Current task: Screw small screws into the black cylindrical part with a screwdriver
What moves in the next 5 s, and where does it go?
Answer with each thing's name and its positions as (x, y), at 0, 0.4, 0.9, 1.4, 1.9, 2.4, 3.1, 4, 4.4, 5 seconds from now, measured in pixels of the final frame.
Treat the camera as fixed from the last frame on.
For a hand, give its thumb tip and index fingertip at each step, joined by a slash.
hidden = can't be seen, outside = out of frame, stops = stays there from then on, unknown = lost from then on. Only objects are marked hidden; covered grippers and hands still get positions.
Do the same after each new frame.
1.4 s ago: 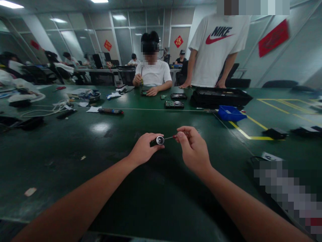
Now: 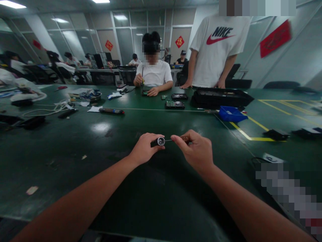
right hand: (173, 136)/(181, 142) (175, 140)/(172, 138) (186, 127)/(180, 130) (183, 129)/(179, 131) (175, 139)/(172, 137) (187, 127)/(181, 131) (180, 131)/(177, 132) (187, 126)/(181, 130) (185, 128)/(181, 130) (175, 137)/(174, 137)

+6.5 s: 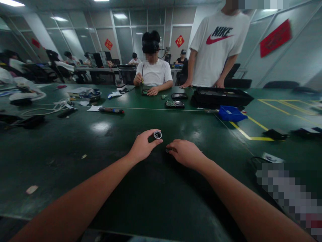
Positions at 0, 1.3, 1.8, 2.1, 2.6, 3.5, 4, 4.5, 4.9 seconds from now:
black cylindrical part with silver rim: (155, 136) (158, 139) (160, 144) (161, 144) (160, 144) (160, 144) (160, 142) stops
small red-handled screwdriver: (174, 148) (177, 141) (173, 146) (174, 148) (174, 147) (174, 148) (180, 132) (176, 137) (177, 138)
small round metal insert: (167, 151) (170, 138) (164, 143) (165, 144) (164, 143) (164, 143) (163, 141) stops
left hand: (161, 139)/(160, 131) (163, 144)/(164, 134) (166, 148)/(170, 140) (166, 147)/(169, 140) (166, 147)/(169, 140) (167, 148)/(169, 139) (166, 148)/(166, 138) (165, 145)/(165, 135) (165, 145)/(165, 136)
right hand: (170, 150)/(166, 148) (171, 142)/(171, 142) (168, 145)/(167, 148) (167, 146)/(166, 150) (168, 145)/(166, 148) (169, 146)/(164, 145) (177, 133)/(174, 129) (178, 135)/(177, 132) (173, 136)/(179, 138)

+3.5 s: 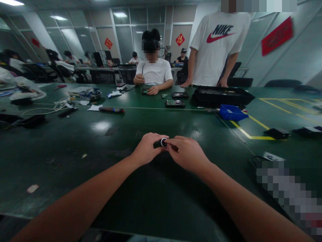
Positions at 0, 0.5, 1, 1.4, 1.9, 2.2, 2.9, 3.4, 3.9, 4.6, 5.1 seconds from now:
small red-handled screwdriver: (175, 147) (181, 131) (177, 136) (177, 137) (177, 138) (178, 133) (177, 135) (177, 138) (177, 138) (176, 137) (178, 135)
right hand: (170, 146)/(165, 144) (178, 132)/(174, 129) (179, 135)/(177, 131) (173, 135)/(179, 138) (179, 133)/(176, 134) (185, 125)/(180, 128) (181, 131)/(179, 131) (173, 135)/(181, 142) (177, 139)/(174, 137) (179, 134)/(175, 129) (184, 125)/(180, 131)

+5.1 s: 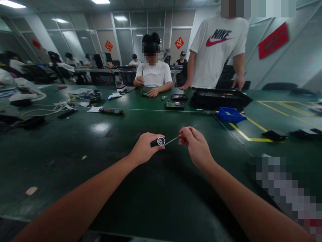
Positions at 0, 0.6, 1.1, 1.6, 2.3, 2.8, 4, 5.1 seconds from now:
right hand: (184, 127)/(180, 133) (184, 130)/(180, 132) (180, 132)/(178, 134) (169, 142)/(178, 146) (179, 134)/(176, 133) (189, 126)/(184, 129) (185, 129)/(180, 131) (169, 142)/(178, 146)

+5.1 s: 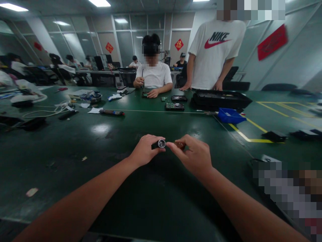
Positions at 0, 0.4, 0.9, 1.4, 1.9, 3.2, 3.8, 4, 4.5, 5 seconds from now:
small red-handled screwdriver: (178, 145) (176, 144) (175, 144) (176, 142) (176, 140) (176, 138) (178, 141) (177, 139) (177, 140) (180, 136)
right hand: (168, 144)/(177, 148) (167, 144)/(175, 147) (165, 144)/(172, 147) (167, 142)/(176, 146) (177, 137)/(174, 137) (179, 137)/(176, 134) (175, 140)/(174, 141) (180, 136)/(177, 135) (181, 135)/(175, 135) (189, 127)/(183, 131)

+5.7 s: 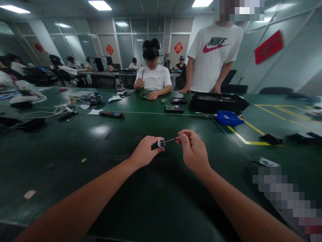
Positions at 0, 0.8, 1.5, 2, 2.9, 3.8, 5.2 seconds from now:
small round metal insert: (161, 143) (161, 145) (160, 142) (162, 144) (160, 143) (161, 145) (160, 165)
right hand: (182, 134)/(178, 134) (176, 140)/(173, 141) (186, 130)/(181, 133) (175, 137)/(178, 141) (190, 129)/(184, 132) (170, 143)/(176, 146) (188, 130)/(183, 133)

